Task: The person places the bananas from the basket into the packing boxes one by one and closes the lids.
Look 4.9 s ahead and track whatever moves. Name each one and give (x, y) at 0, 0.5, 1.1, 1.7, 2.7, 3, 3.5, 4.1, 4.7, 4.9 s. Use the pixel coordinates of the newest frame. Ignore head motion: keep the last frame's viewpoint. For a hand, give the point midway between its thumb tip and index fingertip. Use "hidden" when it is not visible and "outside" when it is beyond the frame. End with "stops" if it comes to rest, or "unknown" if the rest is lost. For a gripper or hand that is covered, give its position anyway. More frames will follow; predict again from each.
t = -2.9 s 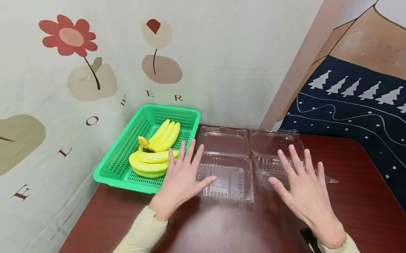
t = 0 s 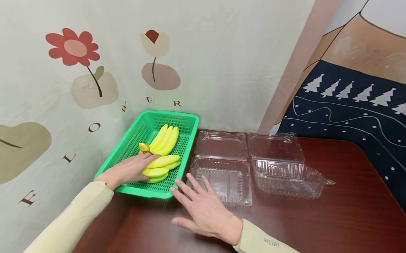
bunch of yellow bananas: (155, 167) (158, 165) (160, 160) (180, 161) (221, 170) (226, 173) (226, 177) (222, 177) (219, 178) (219, 179)
left hand: (148, 169) (150, 167) (152, 163) (170, 164) (216, 175) (221, 179) (223, 183) (220, 183) stops
right hand: (165, 205) (166, 205) (192, 200) (217, 191) (239, 192) stops

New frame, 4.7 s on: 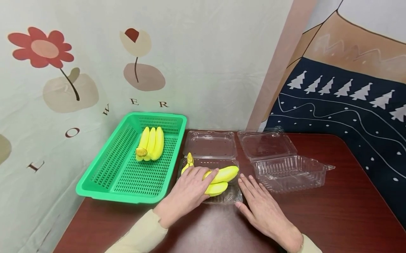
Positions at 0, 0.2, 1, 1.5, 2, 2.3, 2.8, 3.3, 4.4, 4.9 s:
bunch of yellow bananas: (209, 180) (209, 181) (212, 185) (211, 185) (211, 185) (211, 185) (215, 190) stops
clear plastic clamshell box: (211, 164) (211, 164) (211, 164) (211, 164) (211, 164) (211, 164) (211, 164) (211, 164) (218, 168) (218, 168)
left hand: (209, 184) (209, 186) (211, 189) (211, 188) (211, 185) (212, 185) (204, 177) (201, 174) (200, 166) (193, 156)

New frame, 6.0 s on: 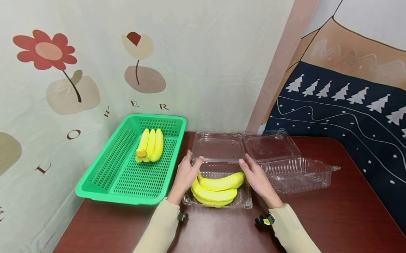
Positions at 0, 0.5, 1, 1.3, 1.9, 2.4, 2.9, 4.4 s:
clear plastic clamshell box: (218, 169) (218, 170) (218, 167) (217, 167) (217, 170) (217, 174) (217, 179) (218, 186)
left hand: (189, 153) (186, 152) (185, 151) (186, 150) (185, 150) (181, 150) (177, 154) (183, 172)
right hand: (239, 156) (239, 157) (241, 156) (243, 155) (240, 154) (241, 156) (249, 160) (245, 179)

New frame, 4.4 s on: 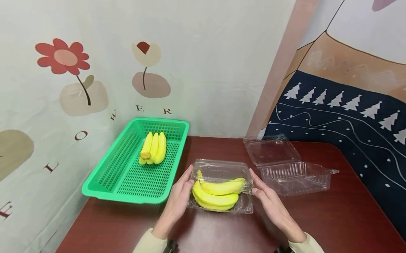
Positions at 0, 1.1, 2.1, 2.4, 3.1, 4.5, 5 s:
left hand: (186, 172) (190, 187) stops
right hand: (247, 179) (246, 192) stops

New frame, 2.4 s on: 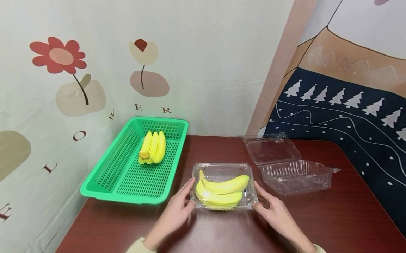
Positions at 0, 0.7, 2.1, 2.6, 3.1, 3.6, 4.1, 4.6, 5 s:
bunch of yellow bananas: (220, 191) (220, 191) (220, 191) (220, 191) (220, 191) (220, 191) (220, 191) (219, 182) (218, 176)
clear plastic clamshell box: (223, 186) (224, 186) (223, 183) (223, 183) (223, 183) (222, 183) (223, 183) (222, 178) (220, 172)
left hand: (188, 190) (188, 189) (188, 188) (188, 187) (188, 186) (188, 187) (195, 189) (195, 183) (193, 177)
right hand: (249, 193) (248, 193) (246, 191) (247, 191) (247, 189) (249, 189) (243, 190) (241, 184) (239, 177)

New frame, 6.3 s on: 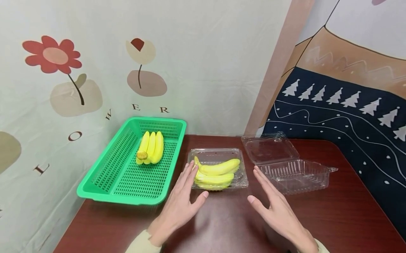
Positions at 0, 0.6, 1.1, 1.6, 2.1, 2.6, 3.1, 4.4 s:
left hand: (196, 180) (184, 176) (170, 169) (151, 157) (141, 151) (143, 157) (136, 161) (134, 158)
right hand: (246, 184) (244, 185) (225, 186) (201, 191) (181, 197) (166, 202) (157, 206) (156, 207)

